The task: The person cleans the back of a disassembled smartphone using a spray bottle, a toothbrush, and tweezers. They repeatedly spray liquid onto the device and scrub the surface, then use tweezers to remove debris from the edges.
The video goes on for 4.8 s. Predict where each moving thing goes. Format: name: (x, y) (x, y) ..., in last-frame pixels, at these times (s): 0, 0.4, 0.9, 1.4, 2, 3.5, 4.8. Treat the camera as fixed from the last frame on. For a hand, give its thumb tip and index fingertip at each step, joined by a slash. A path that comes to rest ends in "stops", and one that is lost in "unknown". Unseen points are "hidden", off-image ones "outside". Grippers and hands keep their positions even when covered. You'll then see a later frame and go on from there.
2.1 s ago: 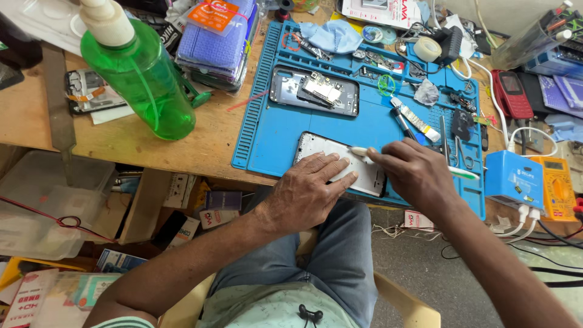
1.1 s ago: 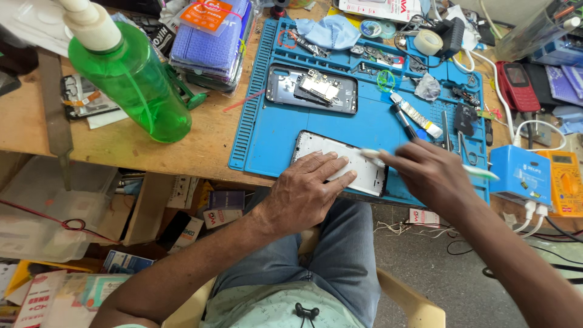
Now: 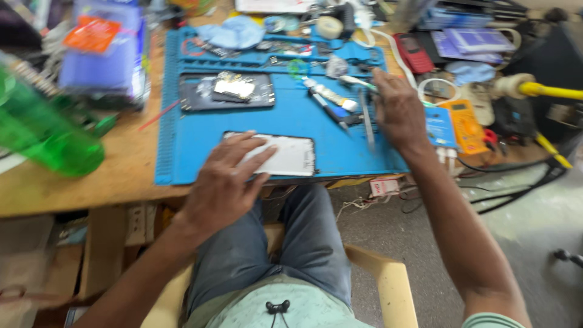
silver phone frame with black rim: (270, 155) (273, 163) (273, 154) (275, 152) (263, 143) (296, 149) (276, 143)
long metal tweezers: (367, 120) (367, 120) (404, 156) (382, 152) (338, 174) (407, 224) (374, 160)
left hand: (268, 175)/(273, 146) (267, 187)/(275, 142) (276, 180)/(287, 148) (272, 170)/(285, 149) (261, 162)/(276, 147) (349, 228)/(366, 213) (300, 170)/(305, 152)
right hand: (380, 94)/(374, 70) (368, 140)/(369, 116) (389, 162)/(400, 136) (347, 146)/(350, 134) (320, 181)/(327, 178) (390, 226)/(400, 223) (342, 152)/(343, 145)

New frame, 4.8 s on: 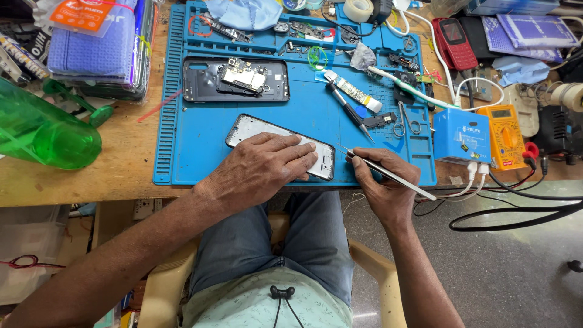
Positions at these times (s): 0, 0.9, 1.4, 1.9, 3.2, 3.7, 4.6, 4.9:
silver phone frame with black rim: (281, 147) (281, 146) (279, 149) (279, 150) (278, 152) (276, 149) (270, 156) (273, 155)
long metal tweezers: (392, 175) (385, 166) (385, 162) (374, 158) (376, 160) (332, 135) (341, 142) (322, 123)
left hand: (306, 177)/(313, 157) (305, 178)/(313, 155) (304, 179)/(312, 156) (306, 176)/(314, 154) (304, 178)/(312, 156) (295, 178)/(302, 164) (295, 180)/(302, 166) (295, 180)/(300, 171)
right hand: (355, 159)/(357, 151) (349, 154)/(350, 145) (345, 149)/(344, 141) (339, 150)/(339, 141) (338, 151)/(338, 141) (300, 133)/(297, 122) (300, 134)/(297, 124) (283, 127)/(279, 115)

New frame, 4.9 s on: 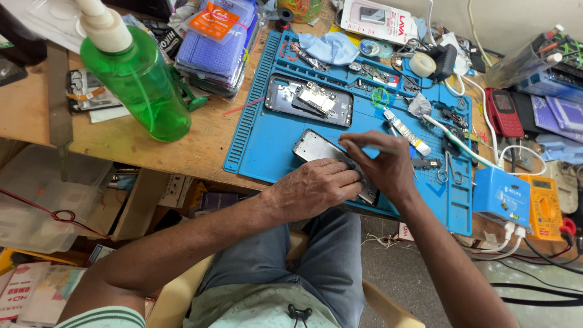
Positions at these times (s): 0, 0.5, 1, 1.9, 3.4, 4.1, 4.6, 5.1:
silver phone frame with black rim: (336, 167) (335, 167) (336, 167) (334, 167) (336, 162) (336, 166) (343, 174) (352, 185)
long metal tweezers: (381, 149) (379, 153) (379, 163) (381, 168) (404, 183) (440, 185) (441, 217) (408, 201)
left hand: (348, 194)/(353, 187) (348, 191)/(354, 185) (347, 193)/(355, 186) (346, 192)/(353, 185) (351, 192)/(362, 178) (352, 198)/(358, 182) (309, 186)/(322, 138) (341, 218)/(329, 171)
right hand: (345, 146)/(343, 135) (343, 150)/(340, 138) (348, 156)/(344, 143) (354, 161)/(349, 149) (379, 176)/(375, 164) (422, 176)/(422, 167) (414, 198)/(419, 187) (386, 177)/(389, 171)

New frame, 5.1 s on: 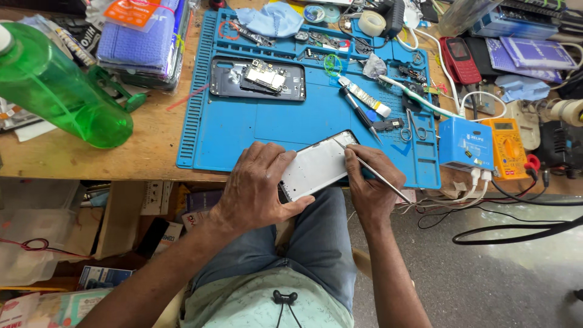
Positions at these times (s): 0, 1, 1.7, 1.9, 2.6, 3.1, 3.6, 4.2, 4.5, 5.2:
long metal tweezers: (373, 171) (360, 177) (352, 180) (359, 175) (360, 163) (361, 164) (364, 159) (392, 137) (368, 164) (318, 190)
left hand: (309, 201)/(290, 155) (311, 203)/(288, 157) (310, 201)/(290, 157) (310, 201)/(289, 155) (309, 203)/(291, 155) (308, 203)/(290, 155) (305, 202)/(289, 156) (306, 204)/(287, 158) (305, 202)/(287, 147) (297, 196)/(259, 135)
right hand: (348, 151)/(351, 145) (336, 156)/(339, 149) (327, 159)/(330, 152) (333, 154)/(335, 148) (337, 148)/(340, 139) (337, 145)/(340, 135) (346, 138)/(348, 129) (355, 134)/(354, 124) (337, 150)/(337, 138) (300, 161)/(299, 151)

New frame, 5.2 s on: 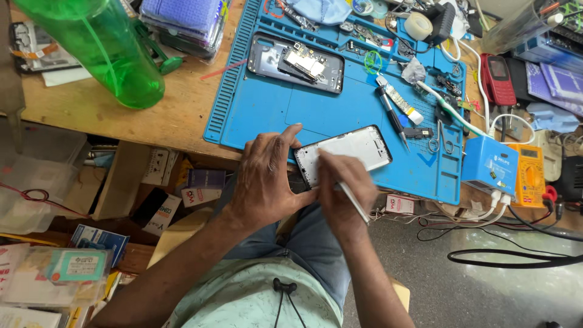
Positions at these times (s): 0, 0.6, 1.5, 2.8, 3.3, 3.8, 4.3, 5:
long metal tweezers: (346, 190) (358, 181) (358, 173) (352, 138) (373, 139) (348, 196) (346, 195) (354, 188)
left hand: (323, 192)/(298, 124) (315, 194)/(293, 122) (316, 193)/(293, 123) (318, 197)/(292, 124) (318, 195)/(293, 123) (312, 198)/(295, 127) stops
right hand: (332, 157)/(334, 146) (323, 158)/(325, 147) (330, 153)/(332, 142) (321, 135)/(324, 126) (329, 138)/(332, 130) (317, 166)/(321, 157) (317, 165)/(318, 155) (327, 160)/(329, 150)

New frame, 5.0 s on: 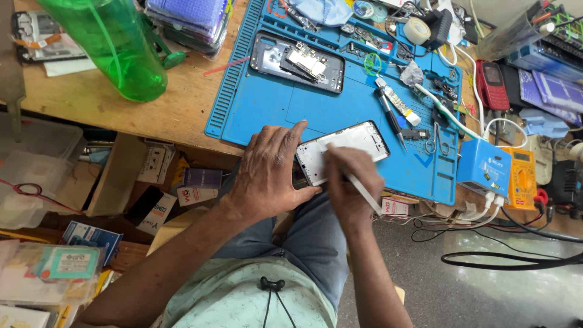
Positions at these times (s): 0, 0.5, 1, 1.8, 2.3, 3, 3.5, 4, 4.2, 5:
silver phone frame with black rim: (343, 154) (341, 154) (338, 154) (337, 154) (342, 152) (344, 154) (364, 167) (364, 167) (364, 167) (343, 151)
white and green toothbrush: (449, 114) (449, 114) (449, 114) (449, 114) (449, 114) (449, 114) (449, 114) (449, 114) (449, 114) (472, 99)
long metal tweezers: (356, 183) (360, 149) (373, 136) (388, 120) (420, 119) (444, 131) (423, 189) (439, 179) (443, 177) (449, 167)
left hand: (315, 191)/(301, 120) (313, 192)/(307, 131) (315, 191)/(310, 141) (312, 192)/(306, 140) (315, 191)/(303, 139) (314, 193)/(303, 137) (354, 182)/(358, 171) (240, 208)/(237, 185) (281, 226)/(268, 173) (330, 182)/(344, 153)
right hand: (329, 156)/(332, 146) (332, 139)/(335, 134) (344, 127)/(347, 122) (365, 114)/(369, 108) (383, 115)/(388, 112) (400, 117)/(406, 113) (387, 188)/(394, 178) (460, 190)/(460, 184) (425, 180)/(434, 175) (452, 109)/(451, 98)

